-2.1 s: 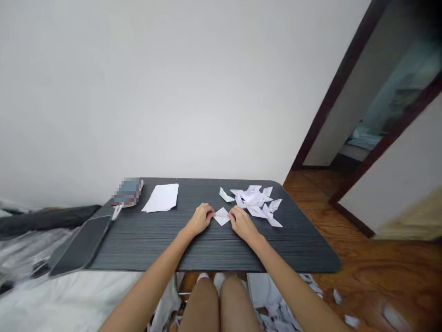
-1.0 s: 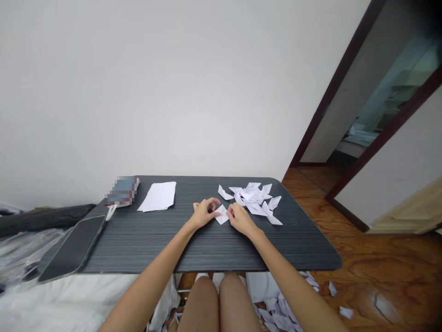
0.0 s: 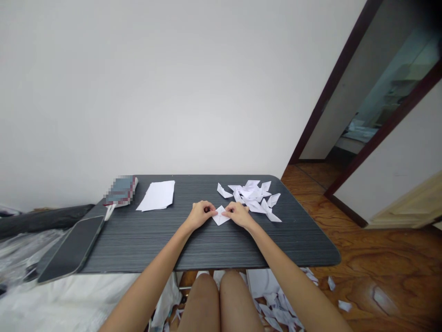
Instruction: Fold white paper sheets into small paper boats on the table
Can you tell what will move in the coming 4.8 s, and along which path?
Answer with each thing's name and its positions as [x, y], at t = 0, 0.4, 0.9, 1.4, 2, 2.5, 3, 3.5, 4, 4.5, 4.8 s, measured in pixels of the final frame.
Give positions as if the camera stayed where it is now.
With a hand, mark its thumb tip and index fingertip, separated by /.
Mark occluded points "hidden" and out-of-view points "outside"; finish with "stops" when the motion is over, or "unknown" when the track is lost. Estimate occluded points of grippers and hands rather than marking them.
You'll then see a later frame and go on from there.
left hand: [217, 212]/[216, 213] [214, 211]/[215, 212] [213, 212]/[211, 209] [219, 212]/[216, 208] [216, 211]/[218, 208] [216, 215]/[220, 213] [214, 217]/[216, 219] [212, 215]/[213, 216] [213, 216]/[221, 219] [217, 222]/[219, 221] [221, 217]/[221, 217]
right hand: [223, 213]/[224, 215] [226, 212]/[225, 210] [228, 214]/[227, 209] [229, 214]/[225, 209] [219, 212]/[222, 210] [226, 213]/[221, 215] [226, 218]/[223, 220] [225, 216]/[224, 213] [226, 217]/[225, 211] [230, 216]/[226, 211] [235, 214]/[229, 210]

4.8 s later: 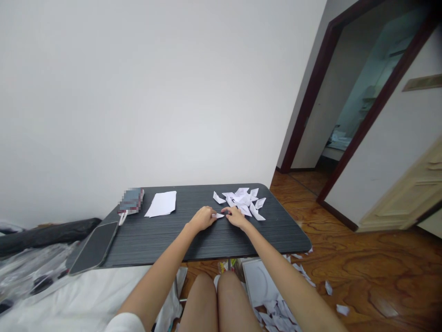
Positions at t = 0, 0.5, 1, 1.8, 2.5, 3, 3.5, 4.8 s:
small folded white paper boat: [219, 216] [213, 208] [213, 207] [216, 208] [215, 207] [215, 204] [214, 201] [218, 207]
left hand: [217, 218]/[217, 218] [214, 208]/[215, 207] [213, 207]/[214, 207] [217, 202]/[218, 205] [215, 200]/[215, 203] [215, 203]/[218, 206] [214, 203]/[215, 196] [220, 210]/[223, 213]
right hand: [228, 216]/[223, 213] [215, 208]/[214, 209] [215, 206]/[215, 207] [218, 205]/[216, 206] [217, 204]/[215, 208] [216, 201]/[214, 199] [219, 200]/[215, 200] [218, 201]/[217, 204]

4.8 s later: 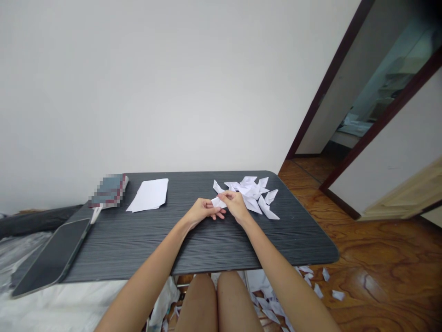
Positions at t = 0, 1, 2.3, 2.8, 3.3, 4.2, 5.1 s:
left hand: [222, 208]/[225, 211] [213, 198]/[216, 201] [215, 211]/[219, 204] [213, 210]/[214, 205] [212, 202]/[214, 203] [215, 203]/[215, 208] [202, 196]/[207, 195]
right hand: [219, 195]/[218, 199] [214, 199]/[211, 199] [221, 208]/[217, 204] [221, 204]/[223, 205] [220, 201]/[224, 203] [215, 204]/[215, 202] [221, 197]/[217, 202]

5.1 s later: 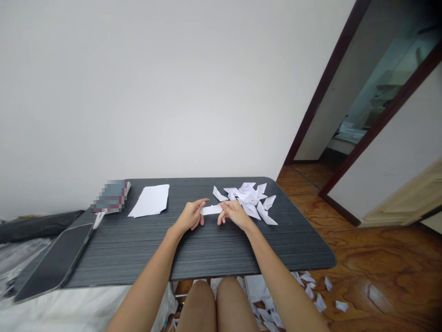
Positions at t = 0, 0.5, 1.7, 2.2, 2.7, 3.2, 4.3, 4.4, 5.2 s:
small folded white paper boat: [212, 209] [211, 208] [216, 209] [225, 207] [229, 212] stops
white paper sheet: [151, 200] [151, 200] [150, 199] [159, 191] [225, 195] [211, 200] [213, 210] stops
left hand: [202, 202]/[207, 201] [205, 203]/[208, 206] [166, 209]/[166, 202] [162, 195]/[165, 194] [213, 199]/[210, 209] [203, 181]/[205, 188] [213, 197]/[213, 195] [214, 198]/[213, 190] [211, 197]/[213, 197]
right hand: [221, 202]/[217, 208] [219, 206]/[214, 201] [222, 209]/[215, 209] [227, 203]/[220, 200] [230, 196]/[230, 185] [230, 192]/[229, 188] [221, 200]/[220, 200] stops

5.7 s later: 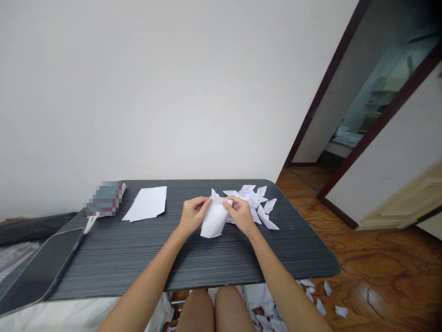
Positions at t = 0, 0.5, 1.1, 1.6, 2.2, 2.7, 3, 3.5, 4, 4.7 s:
white paper sheet: [215, 217] [214, 215] [211, 210] [207, 207] [201, 200] [205, 200] [206, 201] [207, 200] [207, 214] [211, 201]
left hand: [211, 202]/[214, 204] [209, 200]/[211, 204] [203, 195]/[205, 198] [197, 193]/[199, 195] [188, 190]/[191, 192] [190, 191]/[193, 194] [192, 192]/[195, 194] [193, 191]/[197, 194] [213, 206]/[216, 211] [207, 191]/[211, 195]
right hand: [223, 203]/[222, 202] [224, 201]/[223, 199] [220, 207]/[219, 210] [215, 214]/[217, 216] [211, 217]/[216, 192] [221, 207]/[215, 195] [215, 205]/[210, 205] [219, 202]/[214, 209] [214, 210]/[213, 220] [220, 182]/[215, 182]

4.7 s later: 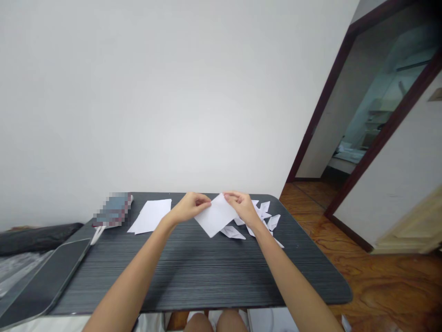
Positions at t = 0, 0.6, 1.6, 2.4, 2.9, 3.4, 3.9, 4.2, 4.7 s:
white paper sheet: [216, 215] [218, 214] [221, 211] [226, 228] [220, 227] [210, 210] [223, 210] stops
left hand: [213, 204]/[216, 209] [208, 206]/[212, 206] [213, 210]/[218, 213] [221, 224]/[222, 231] [219, 219]/[217, 227] [201, 201]/[203, 212] [216, 213]/[218, 203] [213, 213]/[217, 211] [214, 213]/[217, 207]
right hand: [226, 196]/[221, 196] [223, 212]/[220, 209] [232, 213]/[229, 218] [219, 215]/[219, 220] [219, 218]/[219, 223] [225, 206]/[222, 209] [229, 203]/[228, 212] [225, 209]/[226, 196] [223, 210]/[223, 212]

